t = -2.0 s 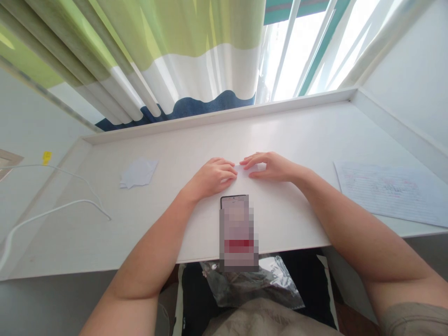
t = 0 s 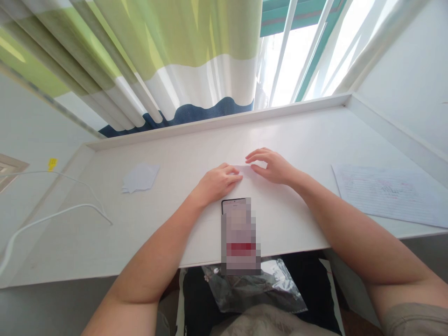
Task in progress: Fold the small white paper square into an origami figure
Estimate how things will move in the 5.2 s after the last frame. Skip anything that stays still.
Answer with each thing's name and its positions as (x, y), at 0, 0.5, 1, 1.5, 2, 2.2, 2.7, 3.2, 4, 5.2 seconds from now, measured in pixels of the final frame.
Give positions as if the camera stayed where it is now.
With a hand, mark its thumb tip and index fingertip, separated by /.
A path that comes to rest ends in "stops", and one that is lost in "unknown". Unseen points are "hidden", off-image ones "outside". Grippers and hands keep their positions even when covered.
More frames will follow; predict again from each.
small white origami paper: (245, 172) (244, 171) (244, 170) (239, 167) (239, 167) (239, 168) (240, 168) (239, 168) (234, 166) (235, 168)
left hand: (236, 180)/(241, 181) (238, 183)/(243, 181) (238, 181)/(243, 180) (237, 175)/(235, 178) (236, 174)/(234, 177) (236, 174)/(238, 173) (237, 174)/(239, 172) (236, 174)/(236, 169) (235, 174)/(231, 164) (236, 174)/(233, 163)
right hand: (251, 166)/(243, 168) (251, 172)/(245, 169) (250, 170)/(247, 170) (246, 173)/(242, 177) (246, 172)/(242, 177) (246, 172)/(242, 177) (245, 174)/(243, 178) (245, 175)/(244, 178) (240, 175)/(233, 167) (242, 172)/(235, 167)

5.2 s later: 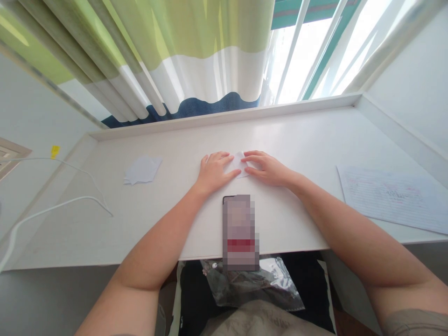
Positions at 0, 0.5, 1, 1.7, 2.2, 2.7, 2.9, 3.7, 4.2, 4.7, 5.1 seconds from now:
right hand: (245, 169)/(238, 164) (245, 169)/(238, 164) (244, 169)/(238, 163) (238, 169)/(236, 156) (241, 171)/(236, 158) (241, 172)/(235, 160) (240, 172)/(235, 163) (240, 173)/(235, 164) (242, 173)/(239, 153) (241, 164)/(243, 151) (242, 158)/(247, 148)

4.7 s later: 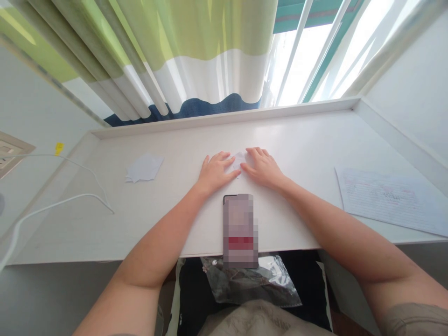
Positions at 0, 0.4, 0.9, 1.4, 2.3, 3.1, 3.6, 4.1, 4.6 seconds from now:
small white origami paper: (239, 163) (239, 165) (237, 165) (238, 168) (239, 167) (228, 157) (226, 153) (227, 155) (216, 145)
left hand: (239, 170)/(236, 159) (239, 171)/(236, 160) (240, 171)/(237, 159) (240, 170)/(237, 160) (240, 172)/(237, 160) (229, 154)/(226, 159) (226, 150)/(226, 158) (227, 151)/(226, 157) (215, 143)/(215, 151)
right hand: (242, 164)/(244, 151) (243, 158)/(248, 148) (238, 148)/(247, 141) (241, 147)/(248, 146) (240, 144)/(250, 144) (226, 144)/(232, 139) (224, 136)/(228, 148) (233, 127)/(238, 148) (216, 143)/(226, 164)

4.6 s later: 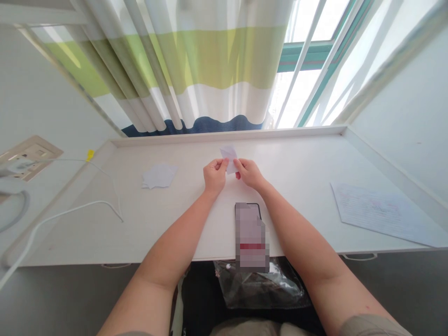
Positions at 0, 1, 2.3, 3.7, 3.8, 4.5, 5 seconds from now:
small white origami paper: (230, 159) (234, 161) (239, 159) (242, 166) (242, 165) (248, 163) (241, 162)
left hand: (230, 157)/(228, 164) (236, 160)/(232, 166) (240, 163)/(236, 170) (243, 165)/(240, 173) (243, 165)/(241, 173) (245, 166)/(238, 168) (242, 163)/(234, 167)
right hand: (232, 157)/(237, 176) (237, 153)/(241, 167) (248, 146)/(247, 158) (244, 164)/(237, 164) (242, 167)/(236, 164) (242, 162)/(243, 168) (255, 153)/(248, 155)

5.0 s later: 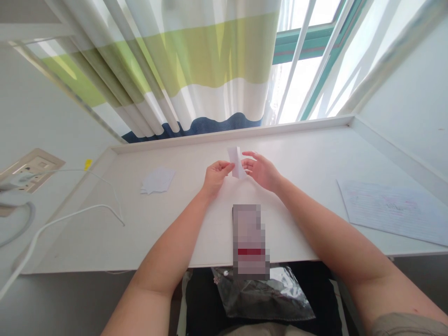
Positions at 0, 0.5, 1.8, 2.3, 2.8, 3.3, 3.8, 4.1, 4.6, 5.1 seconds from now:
left hand: (236, 164)/(230, 168) (231, 162)/(221, 163) (235, 164)/(230, 161) (232, 163)/(227, 160) (232, 163)/(228, 160) (233, 164)/(229, 162) (234, 165)/(230, 163) (234, 166)/(231, 165) (237, 165)/(234, 164) (238, 166)/(234, 165)
right hand: (249, 152)/(243, 155) (247, 158)/(252, 148) (242, 164)/(241, 158) (242, 162)/(242, 157) (239, 163)/(239, 160) (241, 163)/(240, 161) (239, 165)/(239, 163) (238, 165)/(239, 165) (238, 163)/(238, 163) (238, 166)/(237, 168)

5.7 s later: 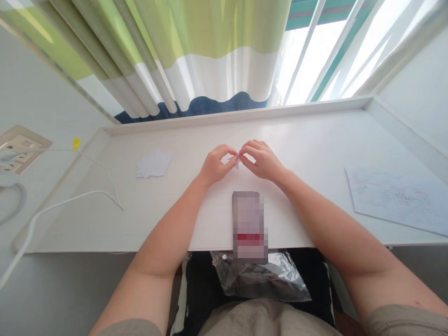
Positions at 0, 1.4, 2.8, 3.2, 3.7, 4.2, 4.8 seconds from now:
small white origami paper: (237, 161) (240, 158) (236, 151) (237, 153) (239, 154) (240, 144) (241, 146)
left hand: (238, 157)/(238, 158) (241, 153)/(233, 152) (231, 146)/(235, 148) (235, 152)/(235, 152) (240, 153)/(238, 155) (241, 151)/(236, 147) (235, 151)/(236, 148)
right hand: (240, 156)/(238, 160) (241, 148)/(241, 153) (239, 151)/(241, 150) (238, 152)/(242, 155) (239, 150)/(242, 153) (245, 141)/(247, 145) (245, 146)/(248, 146)

